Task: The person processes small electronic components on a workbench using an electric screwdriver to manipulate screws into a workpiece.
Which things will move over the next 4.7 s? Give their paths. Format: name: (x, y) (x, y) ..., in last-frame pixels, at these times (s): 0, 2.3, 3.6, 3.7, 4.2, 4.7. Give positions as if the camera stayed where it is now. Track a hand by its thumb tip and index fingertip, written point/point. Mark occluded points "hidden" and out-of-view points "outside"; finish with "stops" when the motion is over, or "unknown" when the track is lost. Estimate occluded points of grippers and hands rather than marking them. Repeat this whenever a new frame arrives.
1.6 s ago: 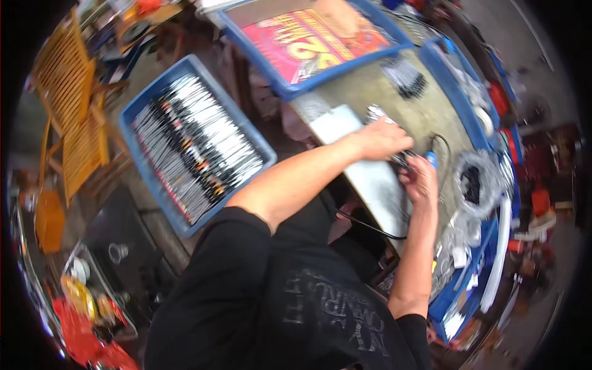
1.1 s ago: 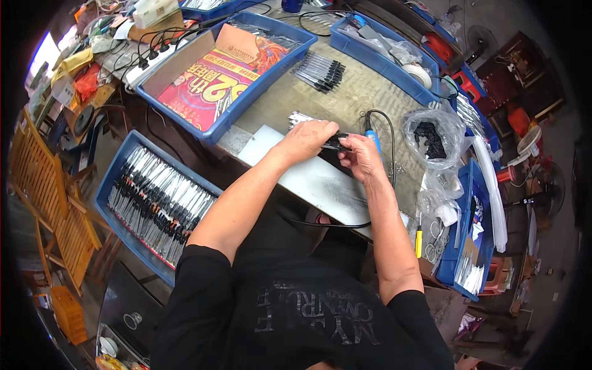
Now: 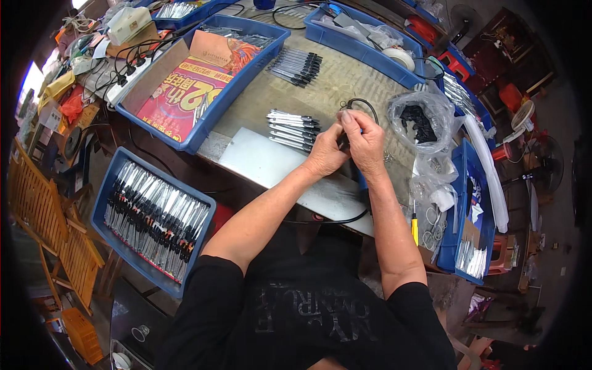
bundle of silver metal compasses with black heads: (343, 139) (188, 259) stops
left hand: (357, 146)/(351, 126) (194, 265)/(189, 253) (188, 263)/(181, 252) (189, 264)/(182, 253) (189, 265)/(182, 255) (193, 263)/(184, 248)
right hand: (347, 114)/(342, 113) (389, 146)/(359, 136) (382, 144)/(356, 136) stops

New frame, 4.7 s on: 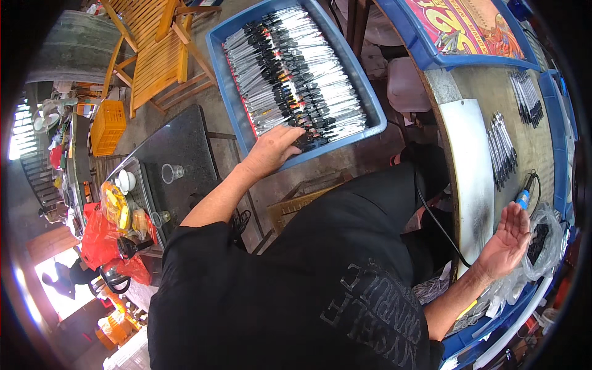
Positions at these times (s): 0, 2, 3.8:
left hand: (298, 151)/(302, 131) (279, 147)/(283, 138) (286, 141)/(288, 132)

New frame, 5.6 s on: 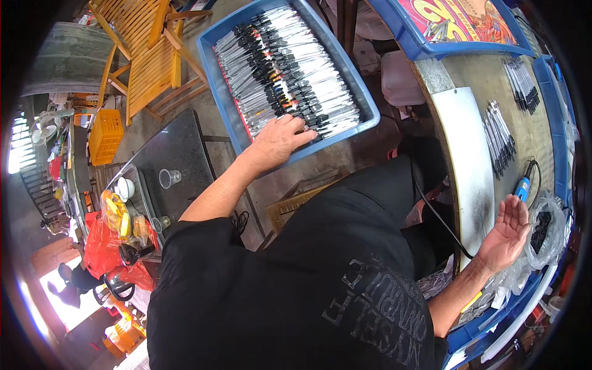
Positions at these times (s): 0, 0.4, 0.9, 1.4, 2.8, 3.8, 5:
left hand: (293, 140)/(314, 135) (292, 137)/(312, 133) (291, 131)/(311, 133) (304, 133)/(312, 128) (285, 120)/(288, 117) (278, 126)/(280, 117) (297, 125)/(299, 118)

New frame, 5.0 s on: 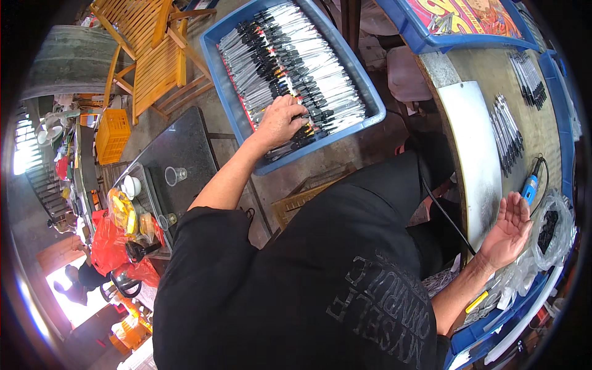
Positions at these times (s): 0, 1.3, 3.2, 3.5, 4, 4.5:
left hand: (302, 121)/(304, 114) (288, 132)/(293, 121) (282, 129)/(283, 120) (283, 135)/(282, 127) (307, 122)/(309, 110) (490, 148)/(510, 137)

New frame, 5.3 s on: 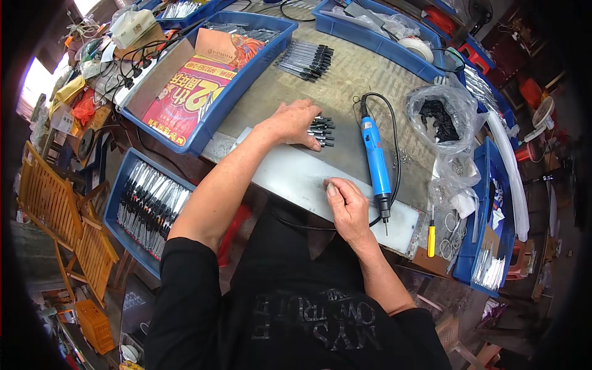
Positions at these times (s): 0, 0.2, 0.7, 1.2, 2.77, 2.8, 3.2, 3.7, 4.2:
bundle of silver metal compasses with black heads: (310, 129) (310, 129) (309, 130) (307, 131) (314, 137) (315, 137) (335, 110) (327, 112) (326, 113)
left hand: (314, 148)/(319, 109) (315, 147)/(317, 111) (315, 148)/(316, 112) (318, 146)/(316, 120) (318, 139)/(329, 130) (318, 139)/(329, 130) (344, 119)/(341, 106) (346, 119)/(339, 103) (342, 123)/(336, 102)

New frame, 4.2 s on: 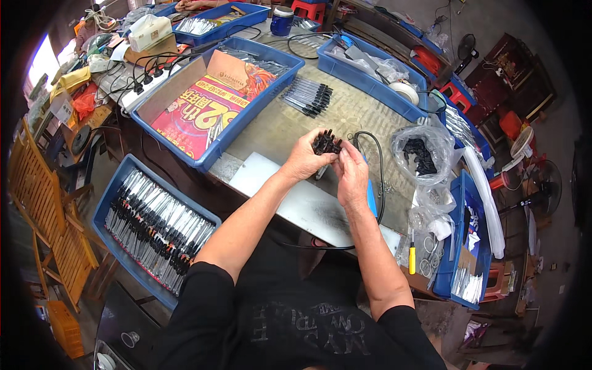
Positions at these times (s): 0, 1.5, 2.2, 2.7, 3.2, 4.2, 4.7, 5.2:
bundle of silver metal compasses with black heads: (325, 146) (206, 185) (161, 258) (170, 263) (173, 267) stops
left hand: (338, 156)/(334, 137) (224, 183)/(212, 161) (172, 261)/(166, 252) (179, 269)/(175, 258) (182, 272)/(173, 256) (180, 273)/(165, 254) (182, 270)/(169, 247) (183, 271)/(174, 249)
right hand: (344, 150)/(340, 141) (340, 188)/(337, 176) (332, 195)/(332, 182) stops

